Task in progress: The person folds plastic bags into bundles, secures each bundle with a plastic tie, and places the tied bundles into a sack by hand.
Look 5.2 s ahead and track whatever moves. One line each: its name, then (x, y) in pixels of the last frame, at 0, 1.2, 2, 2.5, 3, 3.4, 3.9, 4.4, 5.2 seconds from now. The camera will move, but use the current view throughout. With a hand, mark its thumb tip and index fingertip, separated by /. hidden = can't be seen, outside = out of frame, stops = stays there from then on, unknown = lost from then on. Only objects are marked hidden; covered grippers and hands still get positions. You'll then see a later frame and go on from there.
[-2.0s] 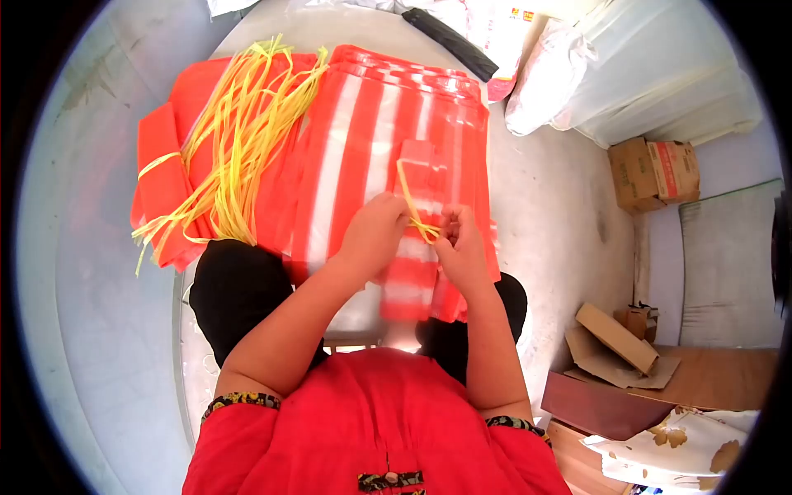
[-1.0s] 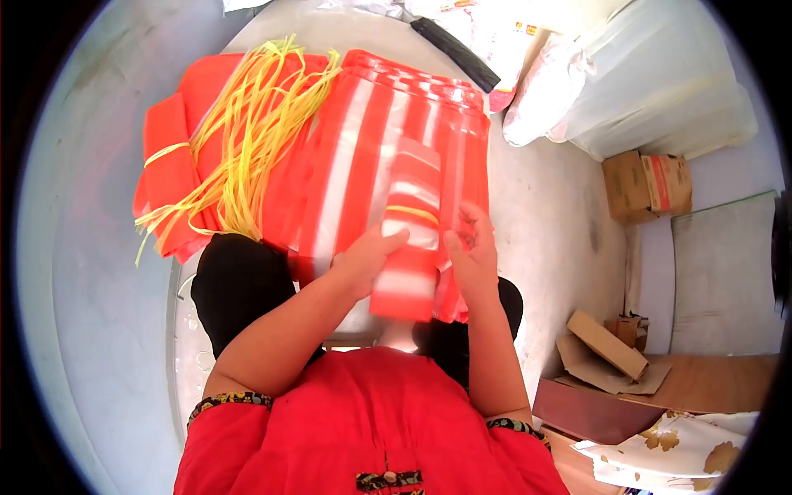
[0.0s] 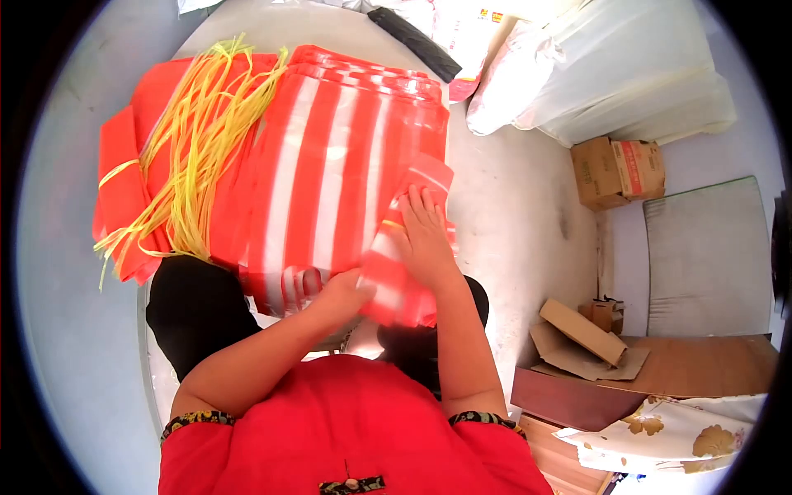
red-and-white striped bag bundle with yellow tie: (403, 238) (406, 248) (508, 326) (456, 362) (449, 355) stops
left hand: (374, 290)/(380, 280) (381, 305)/(386, 299) (428, 383)/(424, 372) (434, 374)/(429, 372) (426, 368)/(421, 378) (428, 371)/(420, 382) stops
right hand: (394, 230)/(404, 197) (445, 241)/(464, 212) (502, 353)/(523, 329) (446, 374)/(460, 358) (438, 367)/(450, 354) (439, 366)/(451, 355) (445, 344)/(456, 333) (447, 336)/(459, 327) (420, 370)/(438, 356)

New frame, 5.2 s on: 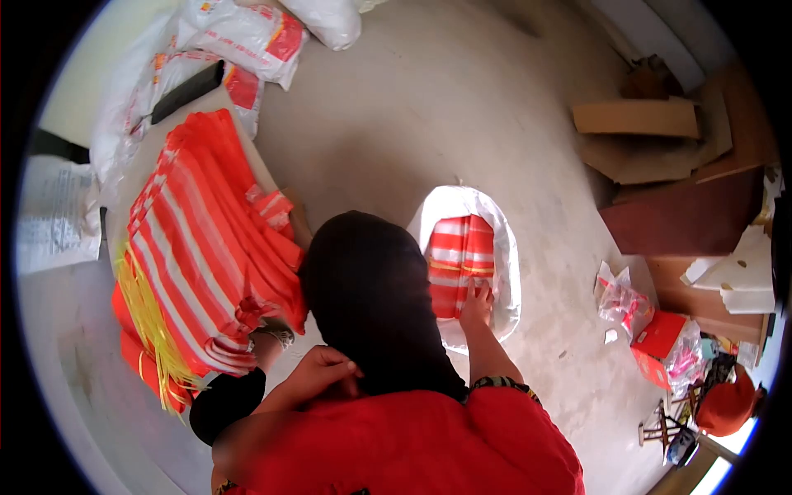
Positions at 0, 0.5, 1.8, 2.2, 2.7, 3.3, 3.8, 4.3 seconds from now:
red-and-white striped bag bundle with yellow tie: (476, 267) (480, 241) hidden hidden hidden hidden hidden hidden
batch of red-and-white striped plastic bags: (192, 257) (192, 257) (192, 257) (192, 257) (184, 257) (176, 268) (169, 271) (177, 285)
left hand: (353, 365)/(360, 377) (347, 379)/(359, 373) (190, 283)/(168, 258) (190, 278)/(168, 251) (188, 279)/(168, 253) (158, 316)/(150, 304) (155, 331)/(159, 318) (205, 367)/(192, 349)
right hand: (464, 306)/(472, 278) (458, 289)/(469, 273) (208, 251)/(197, 219) (207, 245)/(195, 212) (228, 309)/(201, 290) (203, 286)/(207, 278) (195, 285)/(205, 287) (202, 316)/(195, 295)

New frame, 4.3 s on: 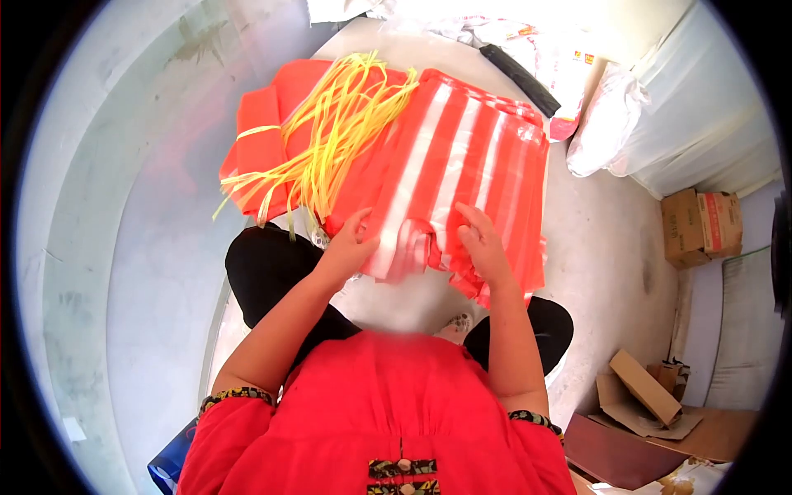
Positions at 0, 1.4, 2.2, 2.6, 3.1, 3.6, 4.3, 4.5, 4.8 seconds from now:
batch of red-and-white striped plastic bags: (448, 179) (461, 167) (467, 169) (472, 170) (477, 174) (479, 180) (472, 168) stops
left hand: (376, 241)/(370, 211) (408, 192)/(396, 184) (435, 236)/(454, 227) (445, 236)/(456, 221) (447, 218)/(452, 217) (438, 247)/(465, 232) (442, 250)/(456, 234) (434, 250)/(450, 228) (444, 244)/(456, 218)
right hand: (457, 229)/(459, 208) (469, 225)/(477, 207) (468, 252)/(466, 237) (491, 232)/(491, 218) (534, 230)/(542, 216) (509, 293)/(526, 261) (483, 215)/(473, 205) (478, 220)/(471, 206) (475, 221)/(467, 208)

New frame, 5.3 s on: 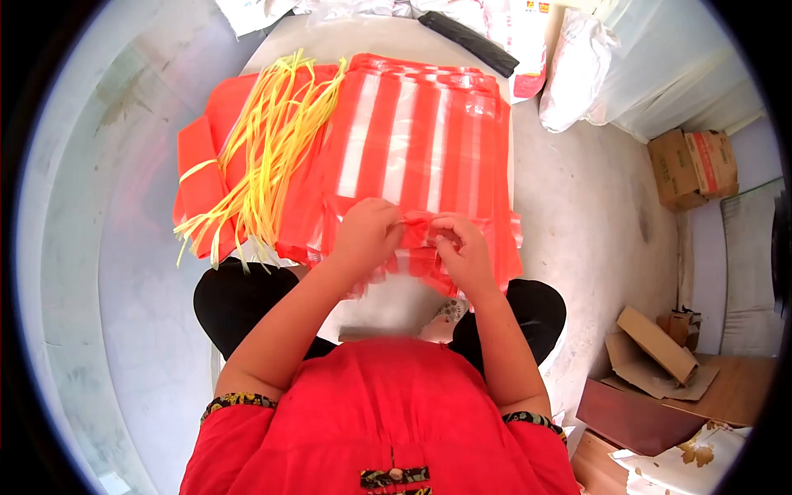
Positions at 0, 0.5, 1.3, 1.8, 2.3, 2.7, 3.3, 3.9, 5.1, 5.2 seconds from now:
batch of red-and-white striped plastic bags: (413, 158) (414, 154) (413, 158) (406, 175) (412, 177) (415, 184) (413, 189) (415, 207) (417, 202) (419, 199)
left hand: (400, 229)/(399, 223) (394, 229)/(403, 208) (359, 222)/(371, 207) (351, 216)/(341, 214) (352, 216)/(343, 214) (355, 213)/(345, 210) (351, 254)/(370, 220) (341, 212)/(339, 203) (377, 241)/(390, 195) (363, 233)/(377, 189)
right hand: (439, 238)/(432, 221) (423, 244)/(417, 221) (436, 233)/(422, 213) (437, 206)/(448, 214) (471, 246)/(480, 217) (476, 241)/(479, 231) (443, 268)/(438, 230) (494, 228)/(495, 217) (443, 248)/(445, 202) (454, 242)/(455, 198)

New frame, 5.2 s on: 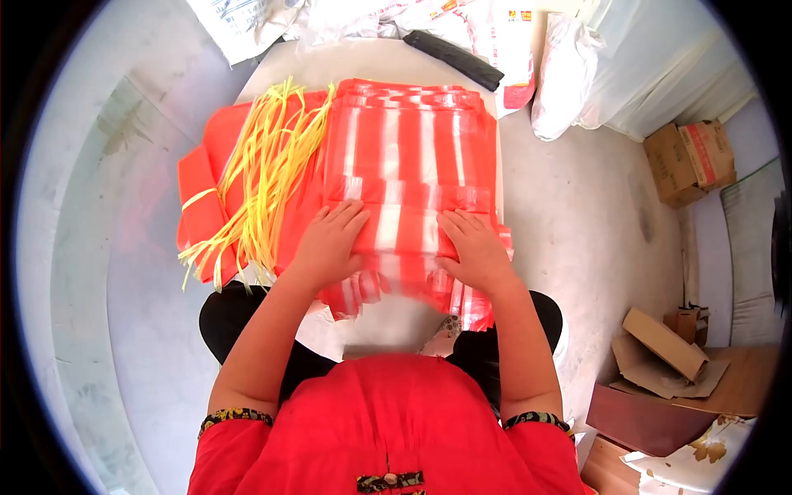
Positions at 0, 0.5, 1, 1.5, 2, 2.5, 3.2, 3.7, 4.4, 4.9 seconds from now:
batch of red-and-white striped plastic bags: (406, 220) (401, 222) (401, 195) (403, 189) (410, 241) (404, 245) (407, 246) (420, 260) (418, 243) (407, 245)
left hand: (354, 255)/(366, 212) (341, 242)/(355, 219) (384, 224)/(394, 183) (344, 204)/(353, 179) (383, 285)/(388, 275) (381, 296)/(389, 279) (383, 296)/(386, 275) (402, 317)/(401, 288) (397, 312)/(392, 290) (351, 318)/(356, 320)
right hand: (443, 260)/(441, 217) (460, 257)/(450, 225) (409, 221)/(402, 187) (472, 202)/(457, 181) (428, 277)/(423, 256) (407, 267)/(405, 251) (404, 247)/(402, 213) (425, 259)/(458, 221) (411, 250)/(449, 198) (405, 244)/(432, 196)

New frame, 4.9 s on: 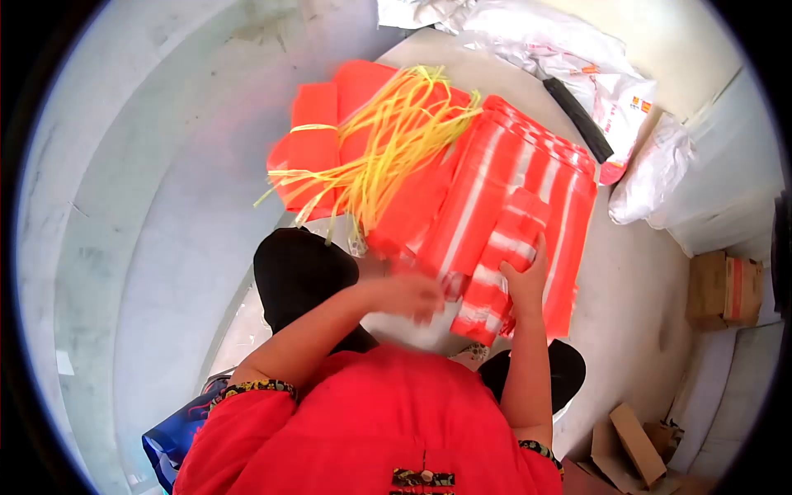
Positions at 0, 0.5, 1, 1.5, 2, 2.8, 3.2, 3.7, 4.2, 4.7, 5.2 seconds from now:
batch of red-and-white striped plastic bags: (504, 265) (503, 266) (511, 273) (524, 281) (548, 273) (549, 278) (556, 280) (558, 278) (563, 281) (555, 276) (551, 268)
yellow plastic tie: hidden hidden (376, 189) (493, 219) (508, 237) (573, 291) (553, 238) (546, 240) (564, 255) (557, 258) (554, 259)
left hand: (439, 308)/(438, 312) (378, 176)/(372, 163) (365, 162)/(380, 161) (507, 267)/(518, 275) (549, 267)/(541, 245) (539, 275)/(541, 249) (535, 276)/(543, 253) (523, 239)/(529, 232) (563, 257)/(574, 233) (551, 251)/(547, 251) (550, 254)/(546, 251)
right hand: (504, 263)/(541, 233) (505, 263)/(542, 232) (524, 264)/(549, 240) (545, 275)/(566, 254) (568, 280)/(582, 257) (594, 306)/(587, 311) (572, 267)/(560, 253) (552, 266)/(551, 247) (561, 261)/(555, 261) (566, 270)/(568, 259) (560, 265)/(558, 261)

